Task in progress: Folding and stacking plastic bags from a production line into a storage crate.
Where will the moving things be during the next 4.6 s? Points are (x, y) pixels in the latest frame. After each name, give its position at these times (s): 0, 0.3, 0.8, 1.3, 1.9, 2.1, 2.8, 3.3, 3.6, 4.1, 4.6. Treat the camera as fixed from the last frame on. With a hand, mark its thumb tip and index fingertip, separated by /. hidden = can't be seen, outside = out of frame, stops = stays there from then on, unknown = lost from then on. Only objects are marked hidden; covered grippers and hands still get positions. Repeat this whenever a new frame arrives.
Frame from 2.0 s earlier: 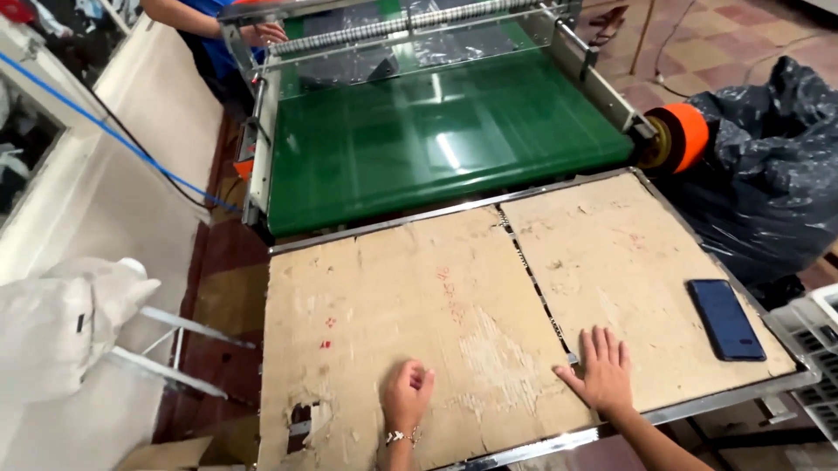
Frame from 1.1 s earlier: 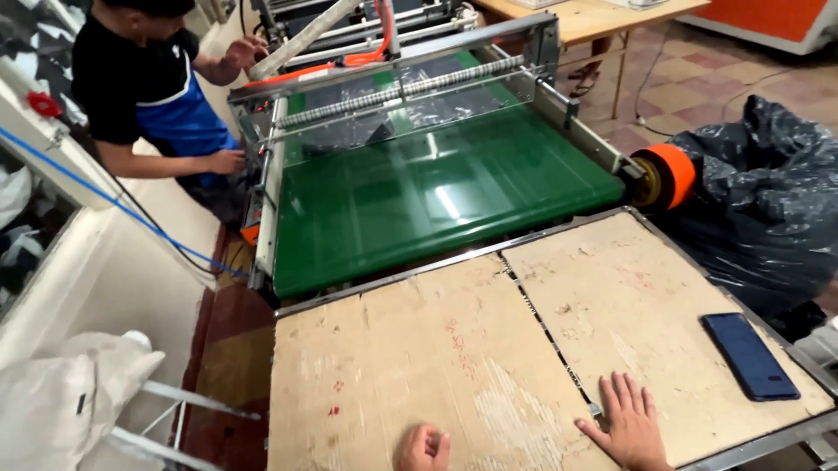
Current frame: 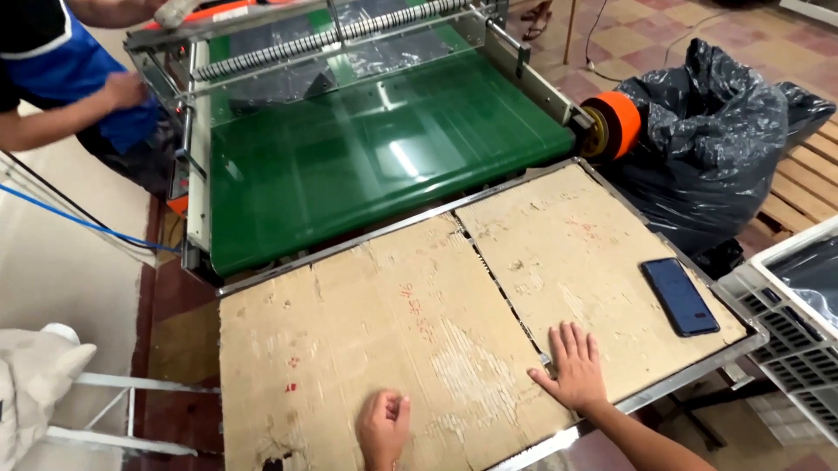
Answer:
left hand: (404, 399)/(399, 405) (405, 399)/(398, 405) (406, 401)/(399, 406) (406, 400)/(398, 404) (404, 401)/(401, 403) (398, 407)/(398, 400) (399, 395)/(398, 403) (397, 399)/(396, 403) (485, 400)/(484, 402) (597, 383)/(594, 429) (586, 375)/(569, 392)
right hand: (528, 370)/(552, 325) (528, 370)/(551, 325) (528, 371)/(551, 326) (529, 370)/(552, 325) (531, 370)/(552, 326) (533, 371)/(555, 325) (537, 369)/(561, 324) (537, 369)/(561, 323) (544, 364)/(535, 342) (589, 366)/(549, 399) (577, 353)/(544, 389)

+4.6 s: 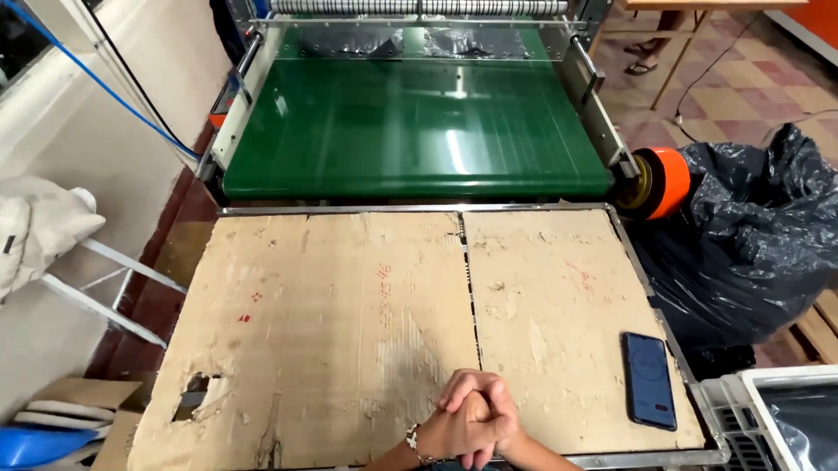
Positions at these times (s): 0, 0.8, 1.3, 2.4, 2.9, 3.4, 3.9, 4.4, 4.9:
left hand: (505, 415)/(485, 424) (469, 372)/(474, 410) (484, 365)/(494, 383) (379, 327)/(368, 313) stops
right hand: (486, 387)/(446, 408) (469, 362)/(441, 368) (471, 374)/(472, 435) (489, 347)/(511, 316) stops

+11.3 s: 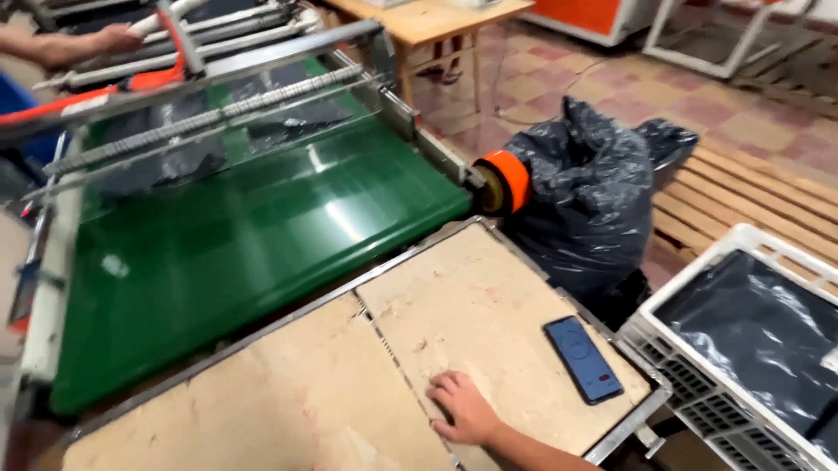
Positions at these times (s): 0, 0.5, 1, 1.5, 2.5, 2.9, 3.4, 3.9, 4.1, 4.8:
stack of black plastic bags: (160, 144) (160, 144) (160, 144) (160, 144) (215, 451) outside (283, 454) (284, 440) (284, 446) (294, 467)
right hand: (430, 420)/(428, 394) (426, 420)/(425, 392) (419, 342)/(417, 331) (408, 272)/(402, 277) outside/(351, 465) outside (353, 454)/(376, 438) (367, 456)/(387, 440) outside/(395, 447) (304, 384)/(324, 359)

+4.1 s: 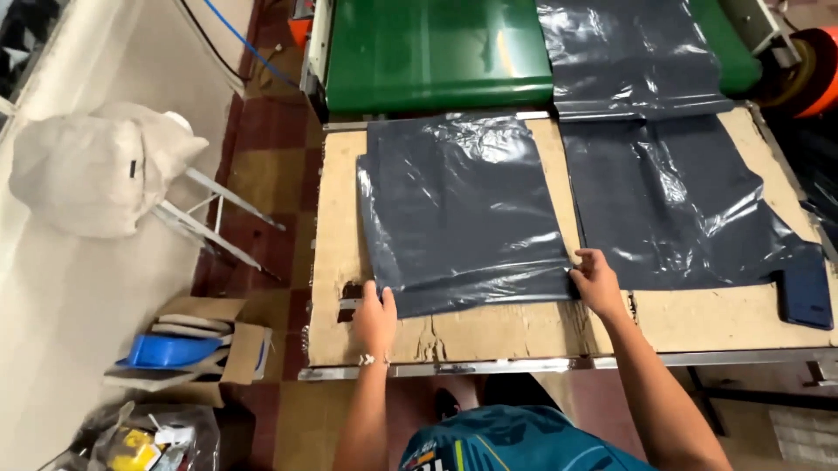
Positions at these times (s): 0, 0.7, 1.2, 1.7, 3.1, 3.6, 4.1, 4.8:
stack of black plastic bags: (465, 216) (481, 171) (479, 176) (476, 190) (485, 259) (486, 258) (477, 260) (475, 257)
left hand: (389, 291)/(383, 293) (457, 217)/(452, 202) (430, 191)/(435, 195) (376, 191)/(428, 201) (387, 316)/(366, 281) (398, 314)/(381, 276) (400, 314)/(394, 286) (388, 327)/(389, 296)
right hand: (571, 273)/(578, 255) (514, 173)/(533, 163) (510, 146)/(520, 152) (539, 204)/(550, 203) (545, 289)/(565, 281) (546, 304)/(570, 296) (540, 310)/(565, 299) (562, 295)/(576, 243)

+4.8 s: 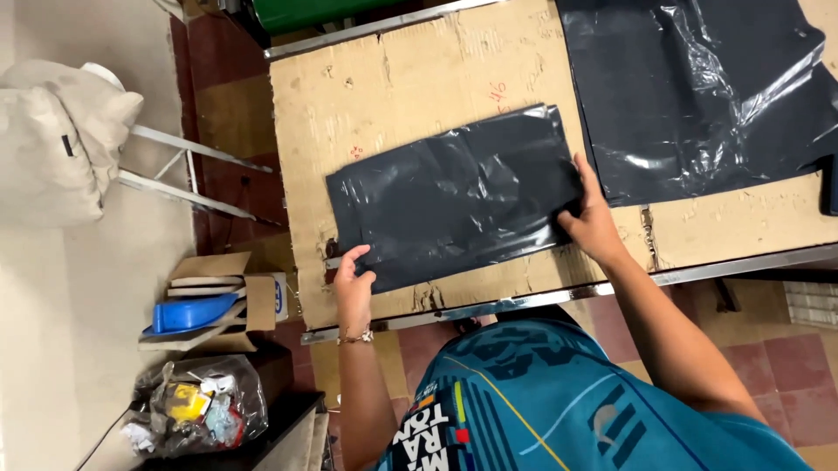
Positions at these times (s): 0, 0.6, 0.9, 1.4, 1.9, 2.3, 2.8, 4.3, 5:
stack of black plastic bags: (453, 196) (457, 202) (459, 225) (473, 224) (421, 221) stops
stack of black plastic bags: (687, 85) (687, 85) (687, 85) (687, 85) outside outside outside outside (768, 85)
left hand: (373, 280)/(369, 248) (398, 291)/(390, 280) (445, 323)/(436, 324) (416, 207)/(406, 225) (649, 201)/(640, 156) (660, 220)/(650, 158) (624, 186)/(631, 173) (586, 80)/(580, 59) (507, 95)/(515, 100)
right hand: (558, 222)/(573, 159) (522, 251)/(510, 233) (457, 315)/(444, 287) (571, 240)/(560, 245) (790, 49)/(818, 51) (807, 77)/(794, 43) outside (689, 0)/outside (771, 135)/(765, 129)

